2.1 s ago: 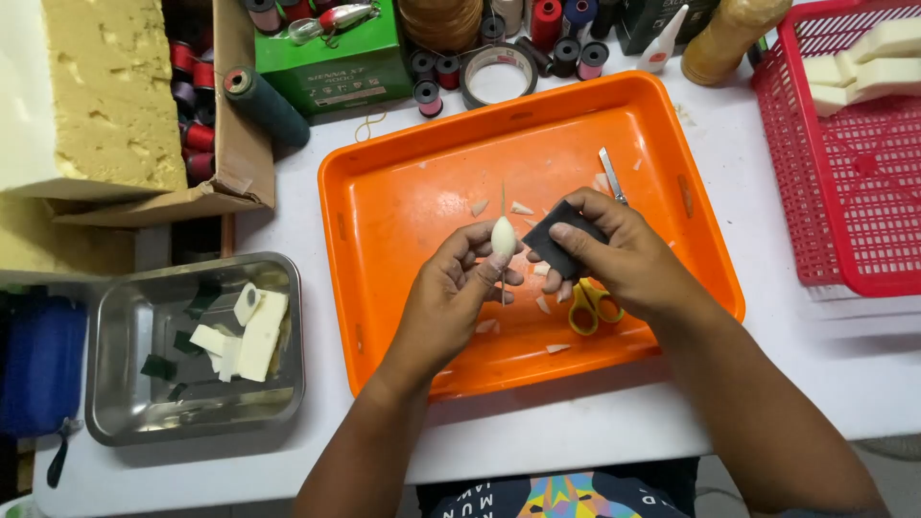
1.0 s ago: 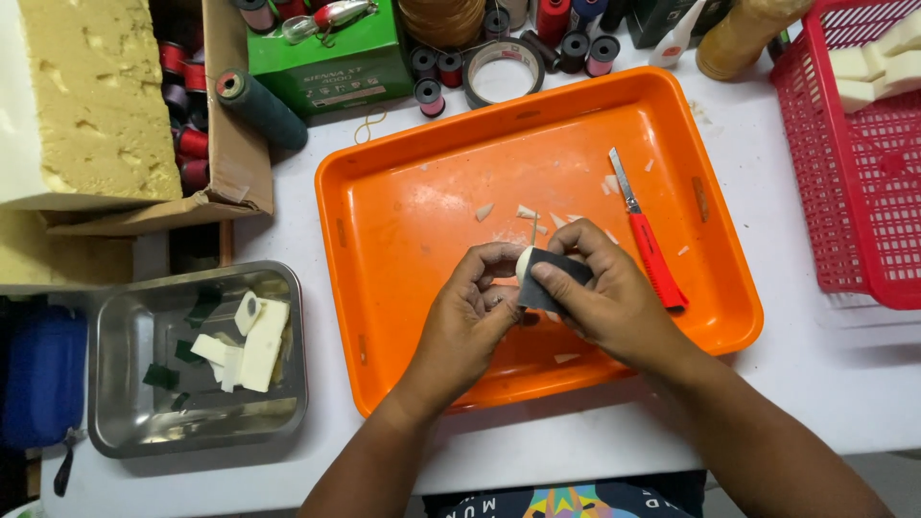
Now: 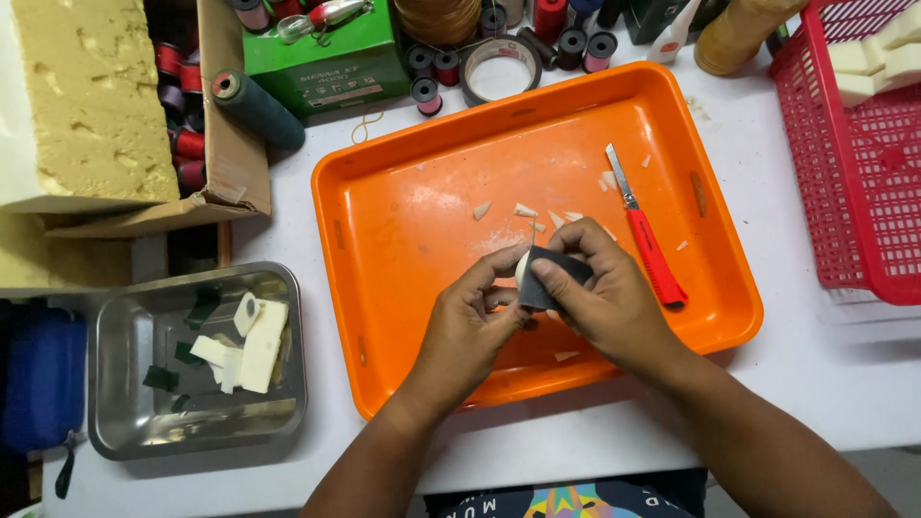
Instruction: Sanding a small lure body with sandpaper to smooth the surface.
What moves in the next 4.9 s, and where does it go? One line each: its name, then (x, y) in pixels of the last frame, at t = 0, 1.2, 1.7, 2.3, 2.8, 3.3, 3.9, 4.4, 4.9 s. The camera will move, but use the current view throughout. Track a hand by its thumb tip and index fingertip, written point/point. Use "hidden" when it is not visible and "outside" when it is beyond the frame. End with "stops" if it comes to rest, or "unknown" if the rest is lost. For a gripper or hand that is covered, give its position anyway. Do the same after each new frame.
white foam lure body on a stick: (525, 269) (504, 257) (502, 255) (499, 258) (509, 273) stops
dark gray sandpaper piece: (551, 278) (519, 266) (522, 262) (514, 270) (535, 244) (523, 247) (524, 260) (528, 244) (513, 275)
left hand: (533, 302)/(528, 250) (492, 269)/(511, 244) (491, 267)/(508, 237) (489, 270)/(506, 239) (497, 276)/(516, 247) (492, 273)/(506, 244) stops
right hand: (537, 264)/(545, 258) (529, 301)/(501, 269) (522, 293)/(498, 273) (516, 312)/(490, 285) (537, 284)/(520, 255) (538, 299)/(512, 259) (532, 300)/(501, 276) (548, 284)/(515, 257) (522, 312)/(492, 297)

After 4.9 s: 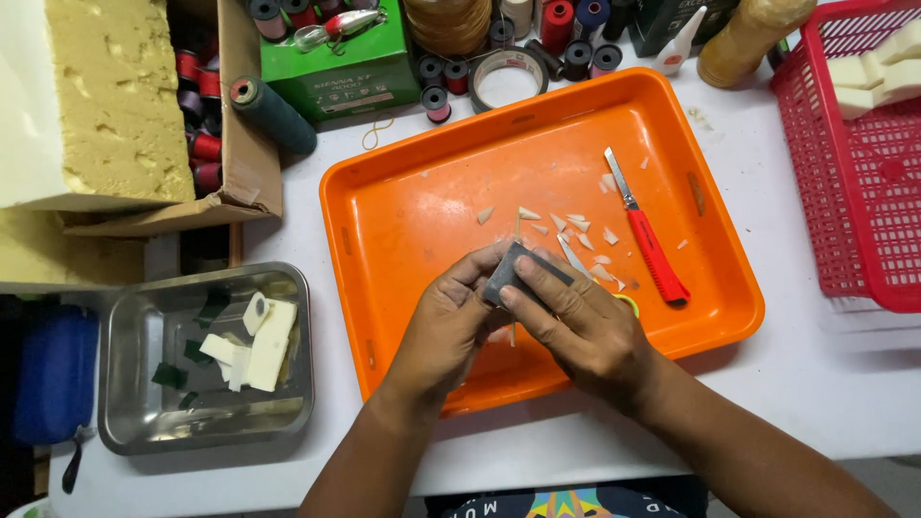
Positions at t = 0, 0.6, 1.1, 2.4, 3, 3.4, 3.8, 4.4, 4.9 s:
dark gray sandpaper piece: (521, 276) (536, 261) (527, 271) (524, 273) (521, 281) (524, 274) (533, 263) (535, 247) (521, 276)
right hand: (530, 312)/(500, 297) (538, 298)/(511, 274) (534, 305)/(507, 284) (533, 308)/(507, 287) (526, 309)/(504, 292) (529, 306)/(508, 289) (546, 297)/(517, 275) (551, 284)/(520, 259) (528, 312)/(499, 294)

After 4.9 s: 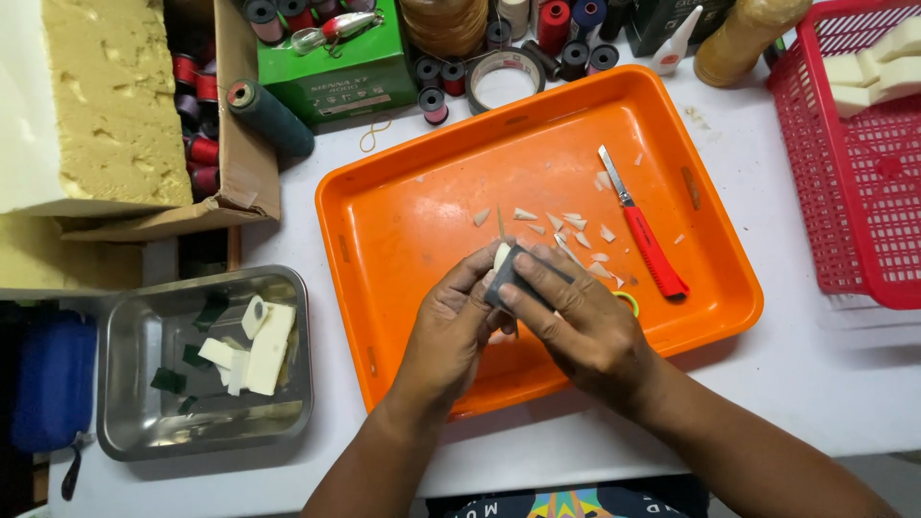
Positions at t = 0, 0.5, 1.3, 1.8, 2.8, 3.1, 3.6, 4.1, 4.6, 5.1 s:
white foam lure body on a stick: (504, 265) (512, 272) (512, 257) (500, 259) (510, 258) (487, 208) (519, 164) (522, 213) (519, 230) (526, 262)
dark gray sandpaper piece: (518, 278) (532, 259) (533, 256) (515, 275) (567, 221) (575, 209) (571, 119) (538, 196) (526, 254) (543, 234)
left hand: (497, 279)/(511, 243) (512, 282)/(525, 246) (496, 276)/(507, 243) (496, 271)/(508, 246) (499, 261)/(506, 230) (480, 210)/(489, 181) (511, 161)/(528, 141) (513, 216)/(534, 190) (509, 237)/(529, 224) (514, 252)/(539, 229)
right hand: (526, 314)/(496, 296) (548, 290)/(518, 269) (553, 285)/(520, 264) (522, 303)/(493, 289) (592, 244)/(567, 222) (590, 237)/(575, 208) (587, 138)/(570, 109) (561, 228)/(538, 196) (543, 285)/(513, 265) (539, 279)/(534, 239)

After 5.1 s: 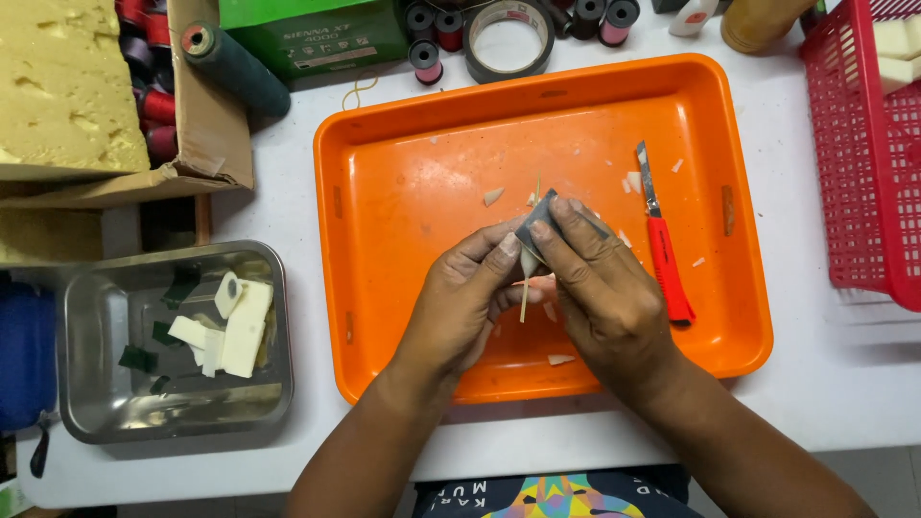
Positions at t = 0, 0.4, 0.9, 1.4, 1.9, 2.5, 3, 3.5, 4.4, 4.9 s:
white foam lure body on a stick: (528, 255) (527, 253) (533, 252) (530, 253) (531, 249) (525, 250) (537, 248) (529, 250) (517, 224) (529, 237)
dark gray sandpaper piece: (550, 224) (548, 226) (553, 217) (552, 223) (551, 219) (542, 232) (558, 217) (548, 230) (532, 253) (590, 205)
left hand: (515, 243)/(543, 216) (513, 242)/(538, 212) (519, 245)/(541, 213) (519, 248)/(538, 214) (517, 246)/(533, 219) (515, 244)/(528, 220) (526, 254)/(546, 217) (516, 247)/(533, 217) (512, 241)/(519, 202) (512, 246)/(529, 212)
right hand: (542, 274)/(540, 230) (552, 272)/(541, 232) (561, 267)/(549, 224) (559, 270)/(547, 227) (561, 265)/(550, 222) (548, 276)/(535, 233) (567, 265)/(555, 221) (555, 280)/(542, 237) (538, 298)/(517, 263) (609, 246)/(596, 193)

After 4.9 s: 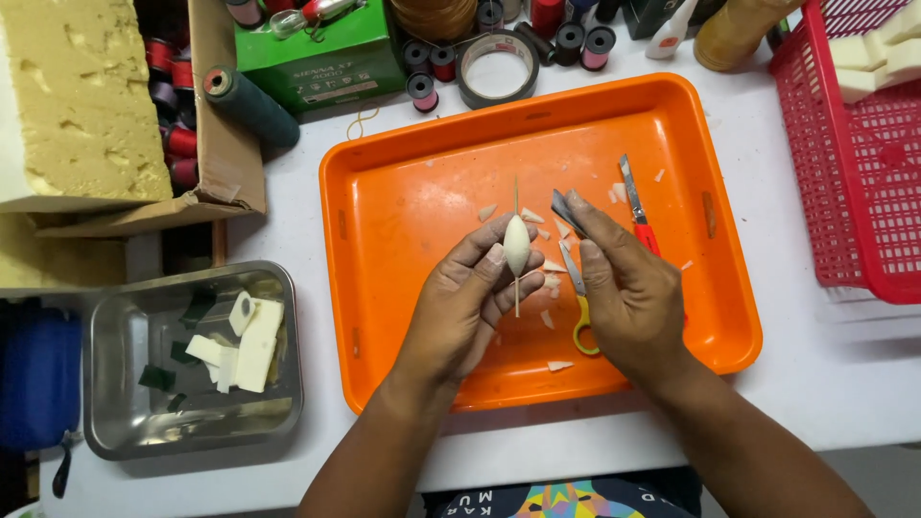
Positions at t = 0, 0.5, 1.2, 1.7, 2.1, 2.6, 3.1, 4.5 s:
dark gray sandpaper piece: (567, 211) (528, 241) (533, 232) (536, 233) (518, 250) (543, 229) (540, 231) (517, 250)
right hand: (586, 248)/(572, 201) (530, 279)/(511, 243) (542, 270)/(520, 231) (542, 273)/(519, 236) (520, 288)/(498, 255) (549, 269)/(530, 228) (545, 273)/(520, 236) (524, 285)/(498, 255)

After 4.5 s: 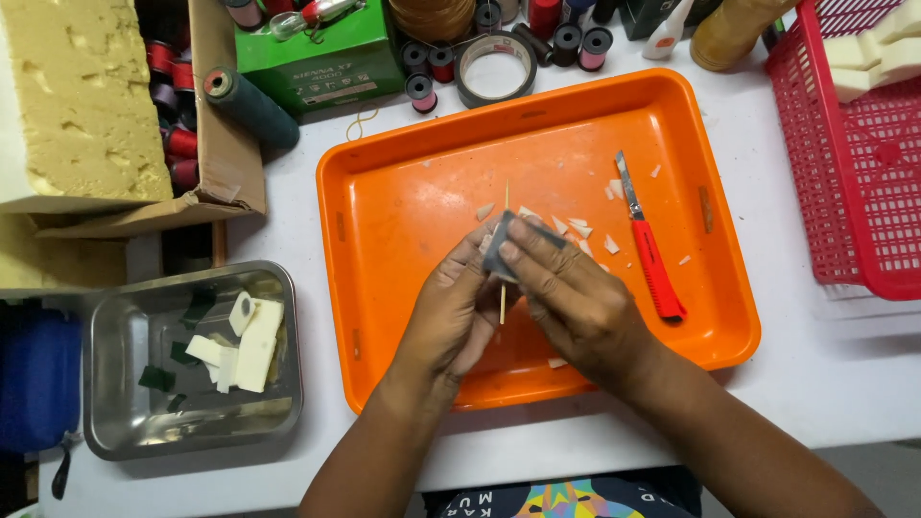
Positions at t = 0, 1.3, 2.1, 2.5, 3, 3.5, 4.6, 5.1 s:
dark gray sandpaper piece: (515, 248) (528, 233) (516, 249) (509, 258) (532, 228) (520, 250) (515, 250) (532, 229)
right hand: (522, 282)/(496, 252) (535, 272)/(510, 235) (523, 288)/(497, 258) (518, 297)/(489, 267) (541, 265)/(515, 228) (526, 288)/(501, 255) (521, 285)/(494, 254) (541, 265)/(518, 232)

